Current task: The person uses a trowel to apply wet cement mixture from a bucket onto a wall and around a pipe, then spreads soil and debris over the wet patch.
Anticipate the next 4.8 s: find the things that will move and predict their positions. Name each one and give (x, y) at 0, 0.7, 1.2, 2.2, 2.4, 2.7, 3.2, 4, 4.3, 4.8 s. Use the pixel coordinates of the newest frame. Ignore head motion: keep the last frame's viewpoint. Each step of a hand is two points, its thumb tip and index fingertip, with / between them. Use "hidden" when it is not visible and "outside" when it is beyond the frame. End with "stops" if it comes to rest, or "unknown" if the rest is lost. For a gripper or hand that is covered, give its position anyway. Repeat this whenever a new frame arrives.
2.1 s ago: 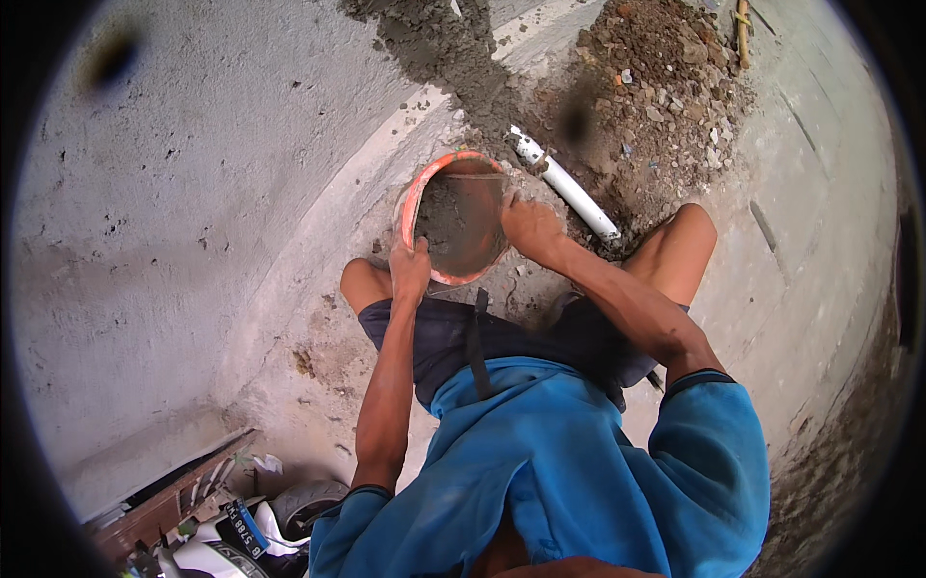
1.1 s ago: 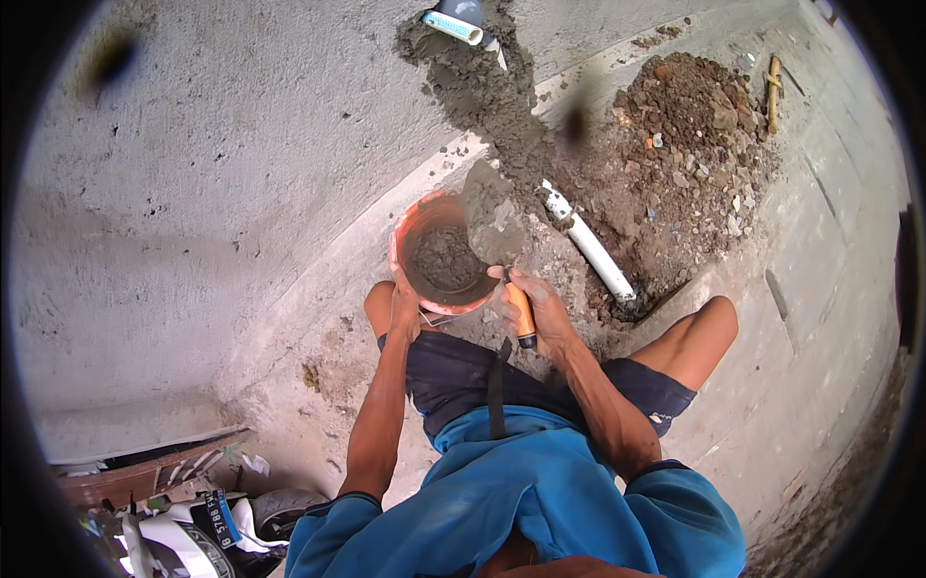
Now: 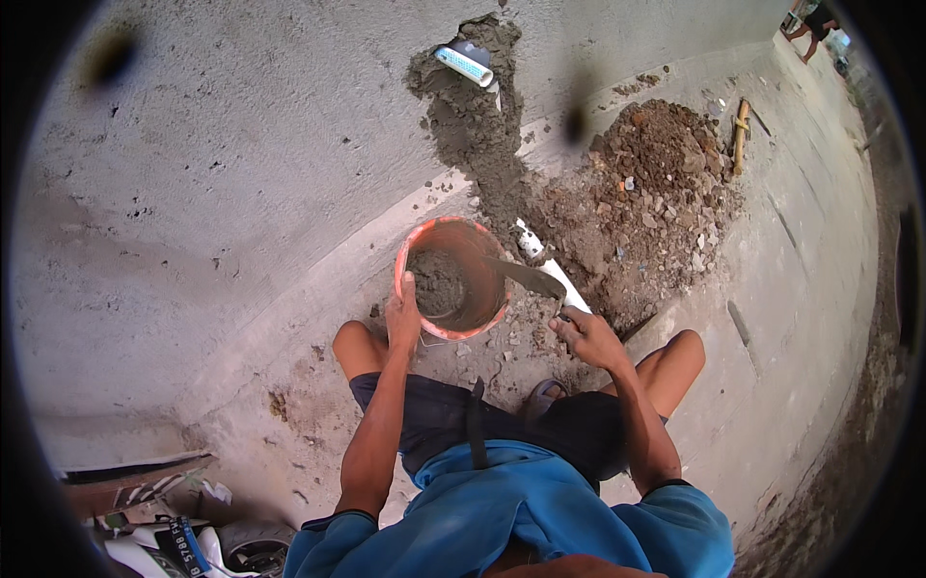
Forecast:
orange plastic bucket: (451, 277) (476, 283) (470, 286) (441, 273) (442, 276) (447, 270) (443, 278) (464, 283) (457, 281) (473, 287)
trowel with orange handle: (547, 289) (486, 279) (487, 287) (647, 207) (705, 212) (362, 108) (564, 179) (475, 263) (473, 306) (504, 267)
left hand: (410, 273)/(410, 277) (446, 261)/(438, 254) (439, 262)/(432, 258) (388, 272)/(388, 270) (392, 285)/(392, 285) (394, 294)/(396, 294) (397, 290)/(391, 288) (424, 269)/(420, 265) (417, 264)/(413, 261) (444, 271)/(434, 263)
right hand: (554, 319)/(565, 318) (502, 322)/(503, 305) (507, 319)/(512, 311) (634, 247)/(611, 207) (661, 182)/(659, 171) (311, 178)/(334, 148) (565, 208)/(557, 221) (491, 314)/(493, 299) (492, 322)/(491, 304) (510, 308)/(512, 293)

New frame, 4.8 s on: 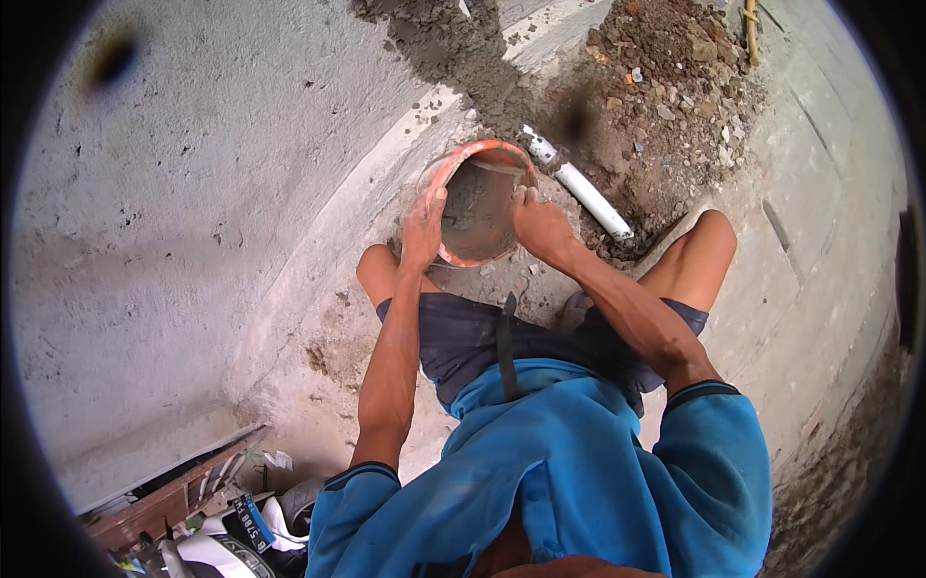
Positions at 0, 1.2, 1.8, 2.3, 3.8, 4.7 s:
orange plastic bucket: (477, 202) (422, 221) (432, 240) (418, 223) (448, 206) (457, 205)
trowel with orange handle: (509, 176) (518, 104) (391, 103) outside outside (508, 181)
left hand: (442, 190)/(434, 185) (385, 239)/(403, 233) (392, 237)/(396, 234) (389, 228)/(394, 233) (397, 212)/(401, 217) (412, 198)/(409, 195)
right hand: (523, 219)/(524, 202) (388, 82)/(432, 54) (376, 151)/(365, 148) (355, 6)/(335, 31) (610, 6)/(642, 23) (523, 215)/(527, 201)

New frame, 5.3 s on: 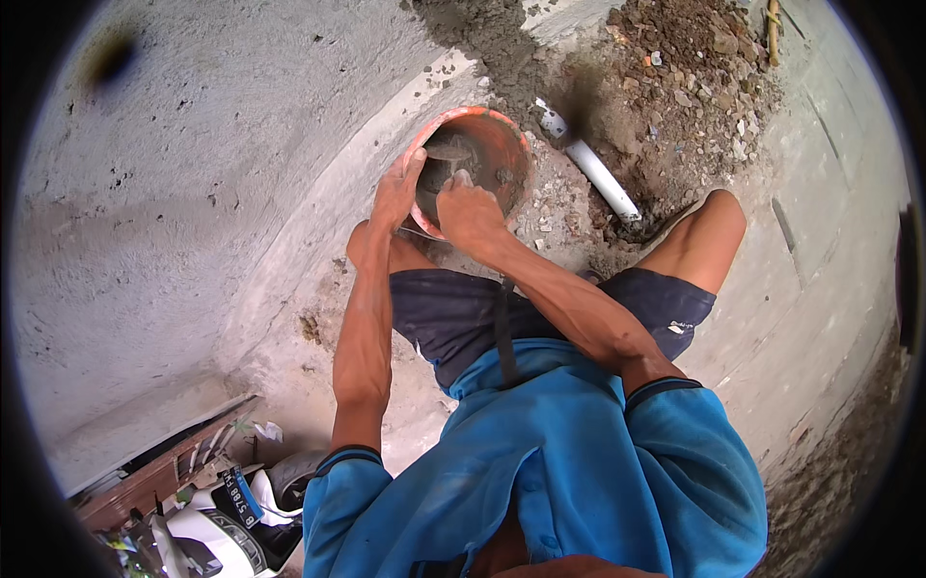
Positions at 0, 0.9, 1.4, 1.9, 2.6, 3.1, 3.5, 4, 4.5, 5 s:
orange plastic bucket: (472, 162) (471, 173) (467, 177) (478, 174) (480, 175) (470, 176) (469, 176) (497, 183) (432, 165) (431, 188)
trowel with orange handle: (450, 159) (488, 177) (489, 185) (508, 187) (502, 164) (494, 195) (501, 183) (509, 219) (545, 109) outside
left hand: (419, 153)/(414, 154) (418, 145)/(418, 149) (418, 147)/(419, 151) (431, 137)/(430, 144) (435, 144)/(436, 144) (422, 147)/(422, 149) (441, 157)/(438, 152) (478, 185)/(466, 171) (376, 179)/(379, 179) (400, 187)/(389, 186)
right hand: (458, 208)/(464, 196) (517, 209)/(512, 189) (522, 206)/(514, 185) (531, 205)/(529, 193) (520, 212)/(527, 195) (516, 218)/(518, 197) (524, 215)/(527, 202) (516, 226)/(524, 234) (573, 149)/(546, 143) (482, 19)/(509, 17)

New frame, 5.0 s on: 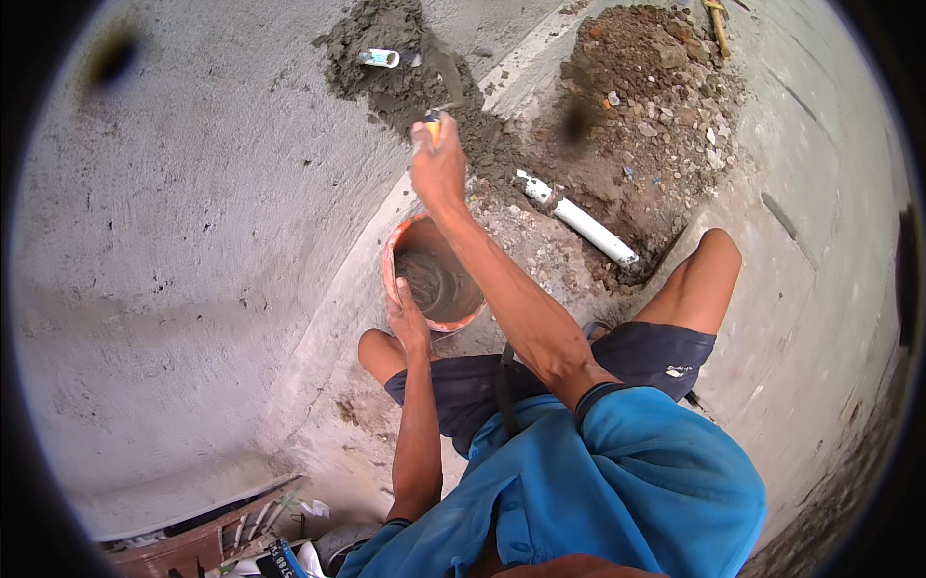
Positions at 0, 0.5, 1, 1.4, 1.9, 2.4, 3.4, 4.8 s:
trowel with orange handle: (450, 92) (505, 172) (555, 169) (536, 207) (517, 168) (475, 127) (452, 88) (463, 48)
left hand: (402, 281)/(395, 281) (393, 292)/(390, 291) (394, 290)/(393, 290) (404, 288)/(395, 286) (405, 296)/(397, 292) (434, 290)/(413, 277) stops
right hand: (428, 127)/(454, 116) (513, 180)/(505, 193) (570, 174)/(567, 189) (552, 188)/(535, 203) (541, 185)/(545, 170) (511, 121)/(516, 113) (488, 91)/(499, 81) (500, 65)/(508, 48)

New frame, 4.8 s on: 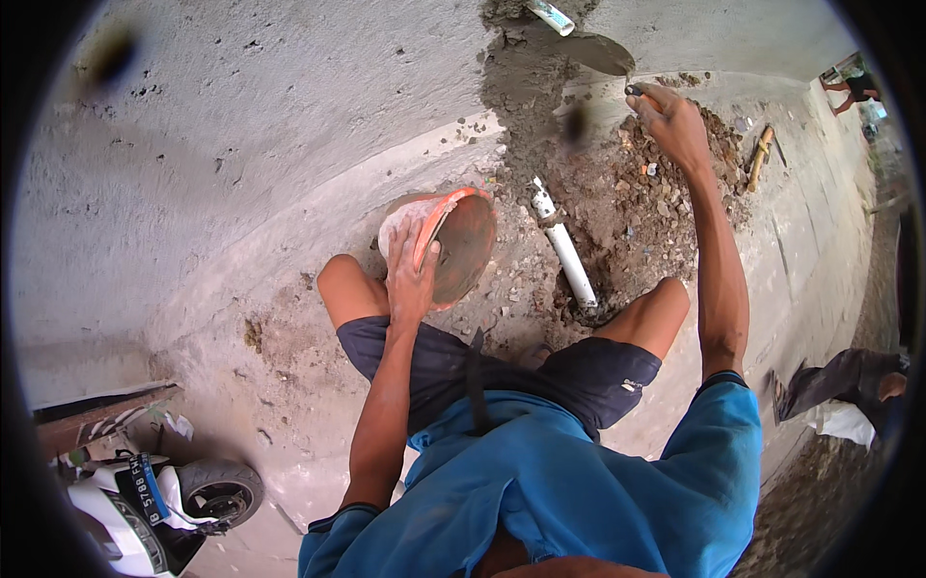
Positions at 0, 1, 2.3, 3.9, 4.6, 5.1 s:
orange plastic bucket: (441, 246) (401, 249) (425, 237) (436, 228) (434, 232) (442, 224)
trowel with orange handle: (611, 62) (460, 68) (568, 103) (600, 70) outside outside
left hand: (435, 247)/(416, 222) (379, 244)/(371, 240) (385, 228)/(372, 223) (401, 223)/(386, 220) (396, 226)/(381, 220) (408, 219)/(388, 212)
right hand: (634, 100)/(641, 90) (469, 69)/(449, 71) (582, 103)/(571, 123) (619, 93)/(615, 106) outside outside

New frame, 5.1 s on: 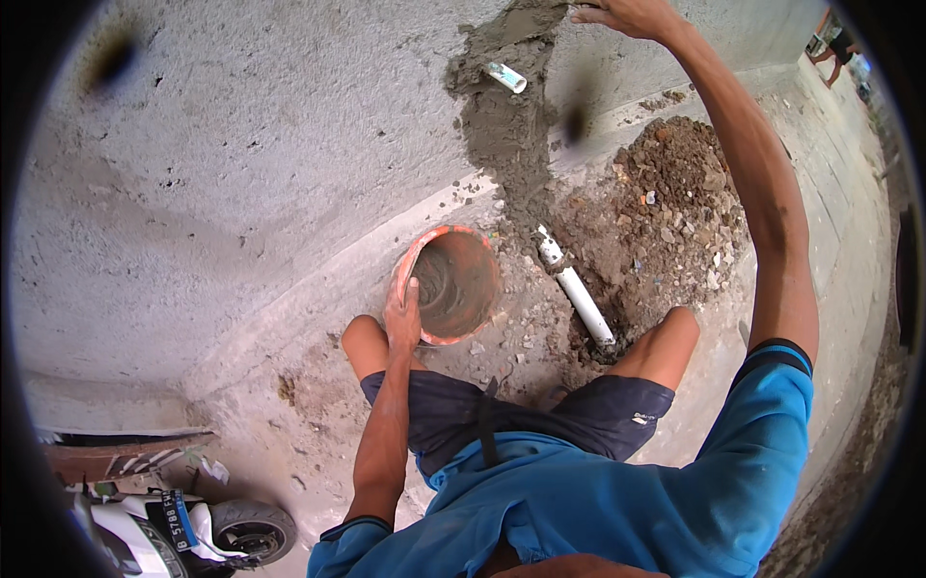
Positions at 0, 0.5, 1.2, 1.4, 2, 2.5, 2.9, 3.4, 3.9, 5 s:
trowel with orange handle: (543, 17) (542, 15) (526, 37) (527, 27) (549, 34) (540, 84) (555, 111) (538, 125) (531, 124) (529, 185)
right hand: (577, 17)/(589, 6) (581, 22)/(590, 11) (565, 31)/(575, 30) (569, 10)/(580, 5) (587, 38)/(595, 38) (559, 99)/(558, 112) (572, 127)/(576, 149) (558, 139)/(553, 146) (545, 134)/(543, 147) (532, 188)/(532, 198)

